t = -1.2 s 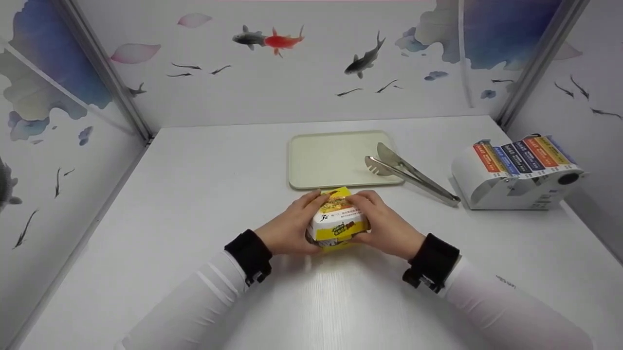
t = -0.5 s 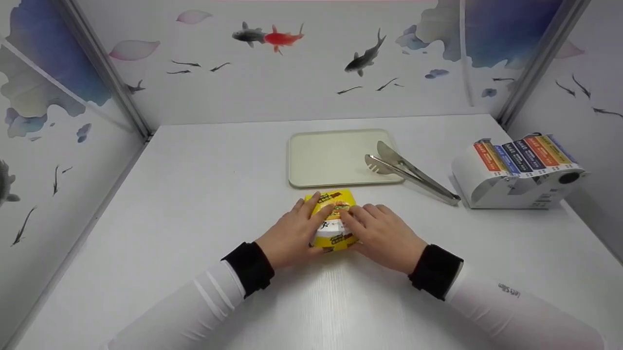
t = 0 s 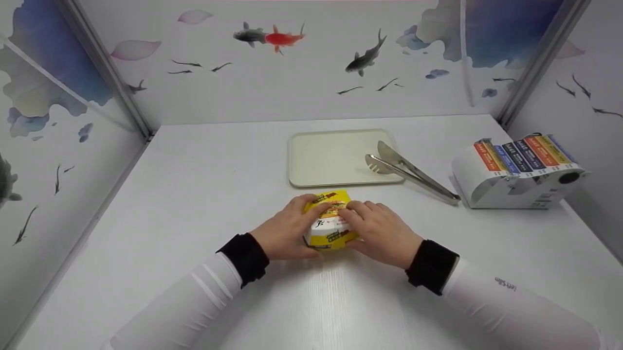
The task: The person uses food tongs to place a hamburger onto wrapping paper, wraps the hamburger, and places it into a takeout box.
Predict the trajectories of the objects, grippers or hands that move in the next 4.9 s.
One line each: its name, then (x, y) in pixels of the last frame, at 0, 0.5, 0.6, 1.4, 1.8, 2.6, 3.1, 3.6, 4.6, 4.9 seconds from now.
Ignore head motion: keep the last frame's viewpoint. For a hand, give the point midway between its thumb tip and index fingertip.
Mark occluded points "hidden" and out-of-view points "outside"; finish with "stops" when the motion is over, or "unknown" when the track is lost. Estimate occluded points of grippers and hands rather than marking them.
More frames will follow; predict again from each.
yellow and white burger takeout box: (330, 222) (329, 220) (330, 220) (334, 220) (333, 209) (336, 204) (337, 208) (335, 217) (329, 223) (332, 225)
left hand: (333, 232) (332, 225) (331, 225) (332, 225) (330, 207) (328, 200) (331, 206) (335, 218) (330, 228) (330, 231)
right hand: (347, 230) (348, 227) (349, 228) (358, 225) (362, 214) (363, 200) (356, 202) (345, 225) (343, 230) (349, 235)

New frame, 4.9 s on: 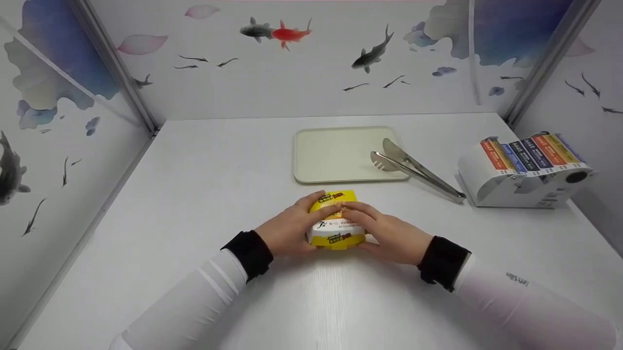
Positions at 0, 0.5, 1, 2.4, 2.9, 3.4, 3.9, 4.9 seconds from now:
yellow and white burger takeout box: (337, 221) (337, 206) (338, 199) (336, 203) (337, 203) stops
left hand: (335, 228) (335, 206) (332, 195) (338, 207) stops
right hand: (354, 232) (369, 208) (365, 198) (354, 202) (356, 204) (361, 203) (358, 202) (353, 205)

